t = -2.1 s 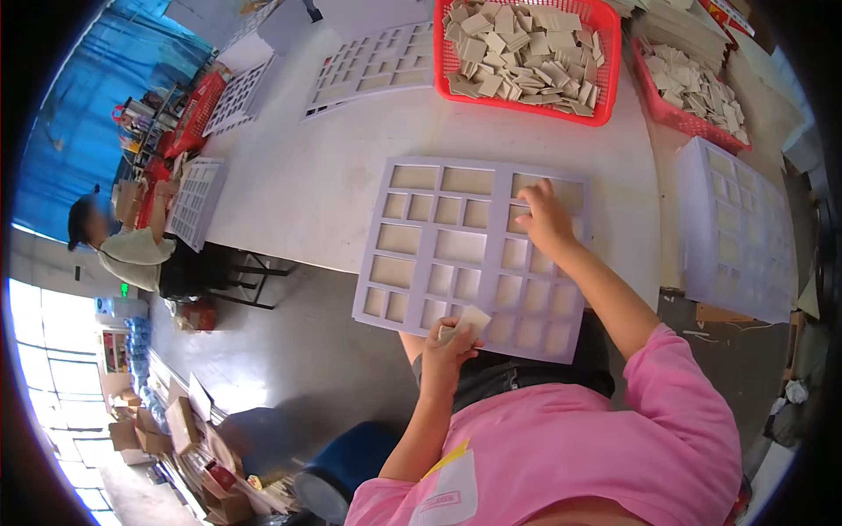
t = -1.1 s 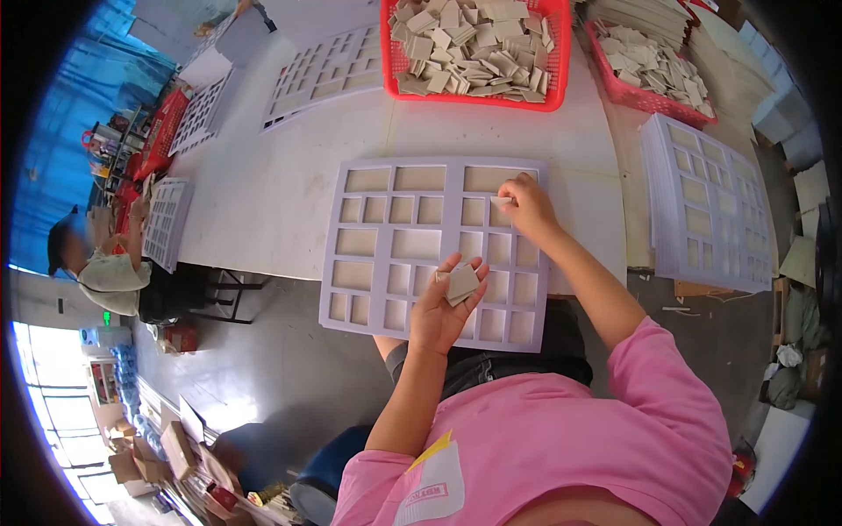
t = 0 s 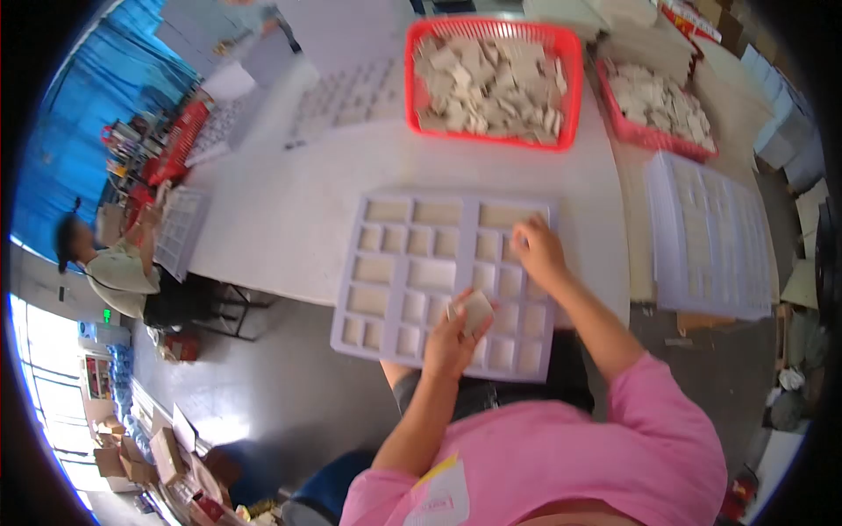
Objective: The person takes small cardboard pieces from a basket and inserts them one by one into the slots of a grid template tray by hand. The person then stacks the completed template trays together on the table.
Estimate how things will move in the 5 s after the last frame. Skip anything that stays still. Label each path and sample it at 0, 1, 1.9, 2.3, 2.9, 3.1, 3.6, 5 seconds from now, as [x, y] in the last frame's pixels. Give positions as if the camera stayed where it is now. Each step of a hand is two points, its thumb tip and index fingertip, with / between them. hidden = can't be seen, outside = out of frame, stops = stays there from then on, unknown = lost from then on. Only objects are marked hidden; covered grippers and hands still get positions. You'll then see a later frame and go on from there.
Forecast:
small bunch of cardboard pieces: [471, 313] [483, 313] [487, 312] [488, 316] [465, 309] [464, 309] [463, 309] hidden
small cardboard piece: hidden hidden hidden [498, 304] [513, 279] stops
left hand: [461, 307]/[472, 293] [476, 309]/[489, 291] [489, 314]/[486, 298] [497, 314]/[483, 288] [459, 306]/[457, 301] [456, 305]/[455, 300] [458, 307]/[454, 297] [391, 324]/[384, 311]
right hand: [516, 238]/[519, 238] [551, 235]/[548, 227] [543, 246]/[544, 240] [504, 294]/[504, 291] [526, 265]/[527, 262] [521, 270]/[520, 267] [517, 275]/[518, 275] [496, 259]/[496, 256]

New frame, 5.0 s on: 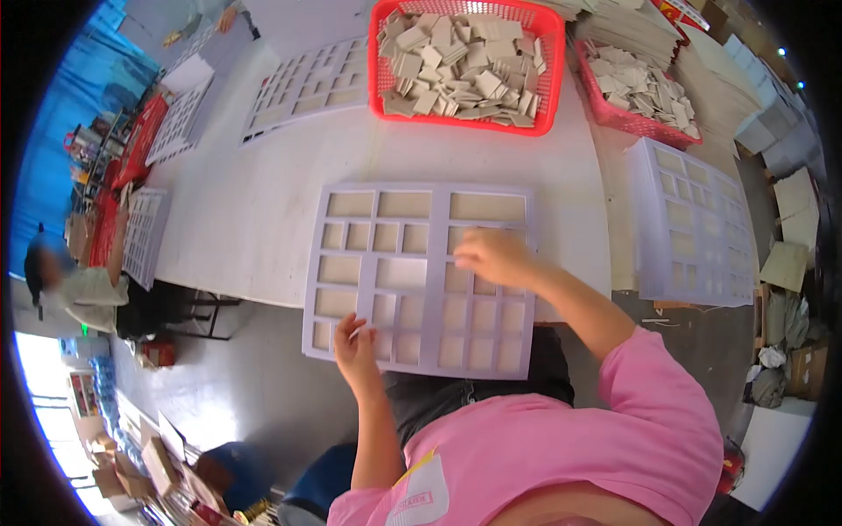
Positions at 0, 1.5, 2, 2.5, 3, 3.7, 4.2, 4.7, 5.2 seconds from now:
handful of cardboard pieces: hidden [464, 344] [454, 346] [460, 343] [422, 347] [447, 353] [394, 347] [404, 346] [450, 351]
small cardboard piece: hidden [469, 317] [516, 274] stops
small cardboard piece: hidden hidden hidden [468, 330] [484, 319] hidden hidden hidden hidden
small cardboard piece: hidden hidden hidden hidden hidden [452, 331] [452, 316] stops
left hand: [363, 329]/[354, 316] [443, 307]/[475, 302] [444, 320]/[459, 303] [459, 327]/[460, 307] [408, 326]/[414, 307] [455, 332]/[457, 321] [382, 334]/[388, 313] [399, 329]/[403, 317] [463, 337]/[462, 328]
right hand: [471, 256]/[470, 252] [475, 325]/[471, 305] [520, 264]/[517, 257] [514, 277]/[517, 267] [491, 307]/[487, 300] [464, 324]/[461, 315] [458, 306]/[458, 302] [460, 309]/[462, 302] [478, 313]/[472, 305]

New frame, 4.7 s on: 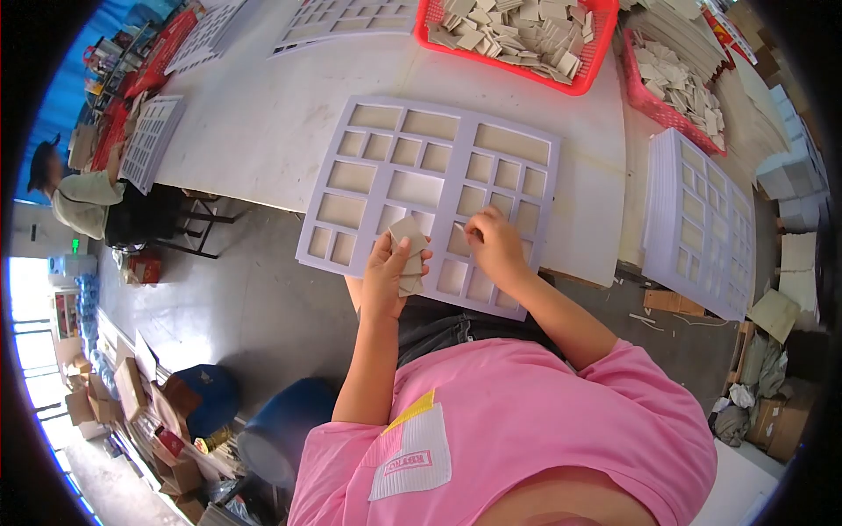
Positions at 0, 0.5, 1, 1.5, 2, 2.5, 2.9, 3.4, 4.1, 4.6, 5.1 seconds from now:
handful of cardboard pieces: [408, 256] [455, 271] [453, 276] [451, 281] [435, 301] [387, 285] hidden hidden [452, 296] [429, 276] [441, 268]
small cardboard piece: hidden [486, 251] [524, 252] stops
small cardboard piece: hidden hidden hidden hidden [451, 259] [450, 275] stops
small cardboard piece: hidden hidden hidden hidden hidden [389, 261] [432, 271] [485, 281] stops
small cardboard piece: hidden hidden hidden hidden hidden hidden hidden hidden [455, 279] [514, 287] [510, 292]
left hand: [408, 237]/[412, 228] [471, 259]/[471, 251] [461, 261]/[472, 235] [448, 262]/[460, 241] [437, 266]/[442, 258] [377, 256]/[377, 253] [419, 261]/[417, 256] [436, 290]/[453, 272] [453, 289]/[444, 235] [420, 266]/[421, 232] [440, 285]/[439, 236]
right hand: [470, 234]/[473, 227] [490, 237]/[487, 228] [535, 242]/[533, 236] [519, 247]/[524, 236] [456, 268]/[460, 256] [456, 270]/[458, 263] [460, 255]/[464, 247] [498, 270]/[492, 263] [464, 285]/[471, 266] [524, 276]/[525, 273] [518, 283]/[525, 271]

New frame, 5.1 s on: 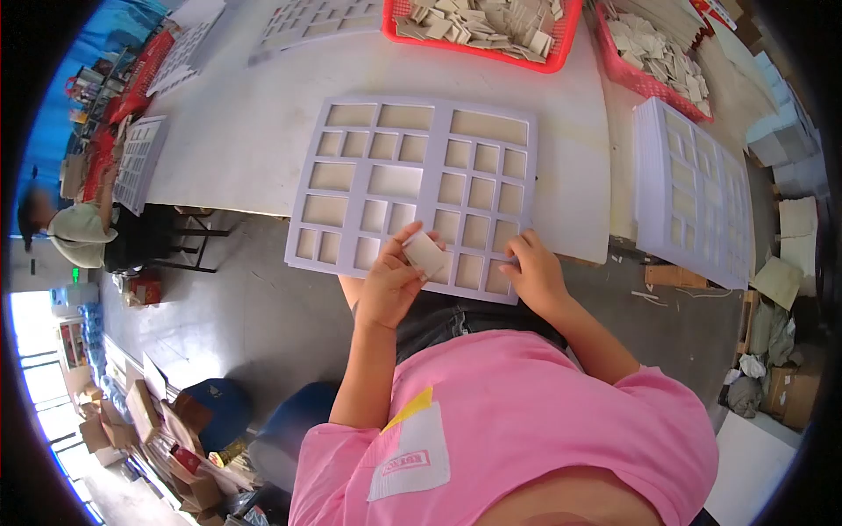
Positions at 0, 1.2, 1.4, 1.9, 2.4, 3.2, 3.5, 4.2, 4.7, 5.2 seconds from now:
lavender grid template tray: [414, 191] [434, 177] [487, 139] [724, 195] [698, 185] stops
handful of cardboard pieces: [424, 256] [297, 280] [284, 274] [330, 238] [372, 235] hidden hidden hidden hidden hidden
small cardboard piece: [485, 158] [499, 125] [554, 90] [778, 198] hidden hidden hidden hidden hidden hidden
small cardboard piece: [514, 163] [536, 129] [586, 94] [788, 213] hidden hidden hidden hidden hidden hidden
small cardboard piece: [482, 193] [499, 169] [552, 140] [774, 224] hidden hidden hidden hidden hidden hidden
small cardboard piece: [510, 199] [536, 173] [591, 144] [783, 240] hidden hidden hidden hidden hidden hidden
small cardboard piece: [475, 231] [498, 216] [562, 195] [769, 257] hidden hidden hidden hidden hidden hidden
small cardboard piece: [446, 226] [462, 214] [519, 192] [757, 242] hidden hidden hidden hidden hidden hidden
small cardboard piece: [504, 237] [536, 221] [600, 199] [777, 272] hidden hidden hidden hidden hidden hidden
small cardboard piece: [442, 268] [458, 263] [522, 247] [746, 275] hidden hidden hidden hidden hidden hidden
small cardboard piece: [468, 271] [495, 267] [561, 250] [757, 291] hidden hidden hidden hidden hidden hidden
small cardboard piece: [499, 276] [532, 269] [594, 254] [763, 304] hidden hidden hidden hidden hidden hidden
left hand: [424, 273]/[420, 224] [297, 279]/[281, 262] [281, 271]/[271, 256] [329, 235]/[320, 216] [367, 232]/[350, 211] [462, 180]/[473, 151] [446, 164]/[413, 135] [455, 181]/[454, 150] [459, 183]/[461, 154] [460, 187]/[463, 159]
right hand: [506, 266]/[512, 253] [550, 251]/[540, 207] [626, 237]/[614, 194] [775, 294]/[773, 277] [776, 287]/[771, 286] [539, 197]/[555, 168] [543, 195]/[552, 172] [546, 195]/[557, 176] [550, 183]/[554, 166] [549, 187]/[554, 169]

